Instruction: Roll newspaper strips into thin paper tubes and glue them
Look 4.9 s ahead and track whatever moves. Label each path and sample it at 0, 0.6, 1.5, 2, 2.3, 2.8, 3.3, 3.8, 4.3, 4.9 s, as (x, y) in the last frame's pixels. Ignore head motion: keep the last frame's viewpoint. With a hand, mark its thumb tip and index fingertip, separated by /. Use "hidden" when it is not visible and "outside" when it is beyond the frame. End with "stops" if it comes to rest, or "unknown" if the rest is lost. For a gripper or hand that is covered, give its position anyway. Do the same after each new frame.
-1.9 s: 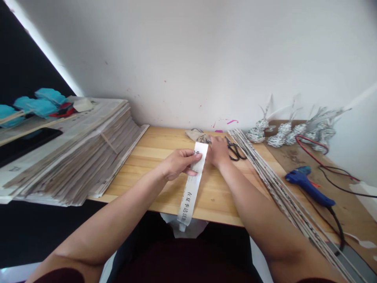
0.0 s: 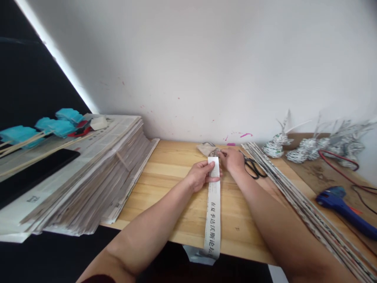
right hand: (219, 152)/(220, 156) (222, 146)/(221, 154) (222, 153)/(221, 162) (217, 157)/(217, 165) (216, 158)/(214, 164) (217, 159)/(213, 165) (217, 159)/(213, 161) (215, 161)/(214, 162) (218, 159)/(215, 161) (218, 161)/(215, 163)

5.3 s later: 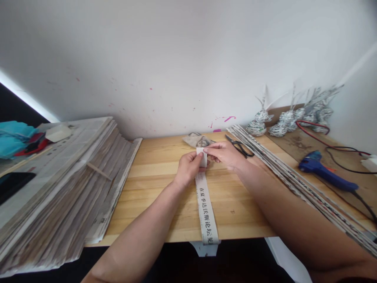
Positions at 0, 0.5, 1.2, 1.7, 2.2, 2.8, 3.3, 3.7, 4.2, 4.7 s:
left hand: (206, 152)/(208, 157) (210, 158)/(211, 158) (210, 155)/(209, 157) (213, 156)/(213, 159) (214, 157)/(213, 163) stops

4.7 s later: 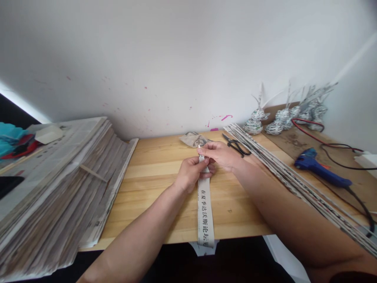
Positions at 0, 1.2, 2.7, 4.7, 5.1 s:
left hand: (212, 158)/(212, 163) (213, 160)/(215, 163) (214, 161)/(217, 167) (221, 168)/(223, 174) (219, 167)/(223, 173)

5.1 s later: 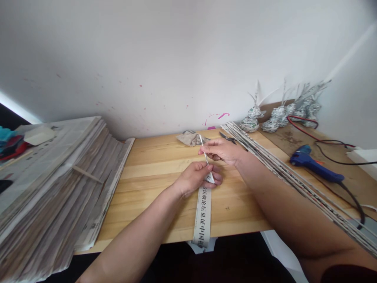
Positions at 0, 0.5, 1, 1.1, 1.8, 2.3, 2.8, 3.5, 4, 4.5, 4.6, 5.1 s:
printed newspaper strip: (205, 195) (205, 194) (205, 193) (205, 193) (205, 195) (205, 194) (209, 184) (209, 184) (208, 180) stops
right hand: (199, 148)/(200, 153) (200, 146)/(205, 150) (200, 145)/(204, 150) (201, 147)/(200, 152) (202, 144)/(202, 150) (202, 147)/(202, 153) (202, 148)/(203, 153) (202, 148)/(203, 153) (202, 140)/(203, 147) (203, 140)/(206, 144) (202, 140)/(208, 142) (201, 149)/(197, 156)

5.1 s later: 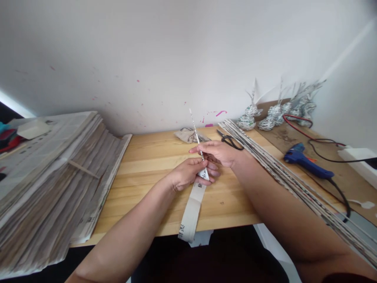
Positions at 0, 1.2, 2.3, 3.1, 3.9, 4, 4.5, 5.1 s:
printed newspaper strip: (204, 175) (207, 181) stops
left hand: (211, 161)/(216, 168) (215, 167)/(218, 176) stops
right hand: (197, 146)/(193, 152) (202, 144)/(202, 150) (204, 143)/(205, 149) (205, 142)/(205, 149) (203, 146)/(201, 154) (203, 147)/(200, 155) stops

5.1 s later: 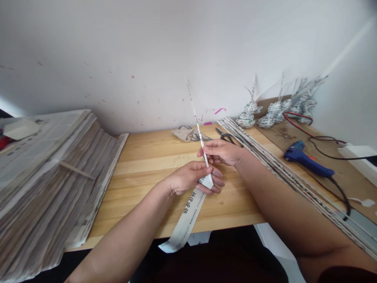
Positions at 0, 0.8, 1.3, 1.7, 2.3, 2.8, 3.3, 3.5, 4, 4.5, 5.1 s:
printed newspaper strip: (208, 180) (206, 174) (205, 173) (205, 173) (207, 174) (207, 175) (208, 162) (208, 159) (208, 146) (207, 138) (208, 133)
left hand: (216, 168)/(220, 176) (212, 161)/(216, 168) (213, 161)/(216, 169) (212, 160)/(216, 168) (215, 164)/(218, 172) (215, 166)/(219, 172) (216, 166)/(220, 174) stops
right hand: (202, 149)/(199, 156) (199, 135)/(201, 136) (198, 135)/(203, 139) (203, 143)/(195, 150) (199, 145)/(202, 148) (202, 145)/(201, 150) (203, 149)/(205, 151) (203, 144)/(206, 147) (204, 148)/(205, 152) (204, 147)/(208, 149) (207, 145)/(206, 151)

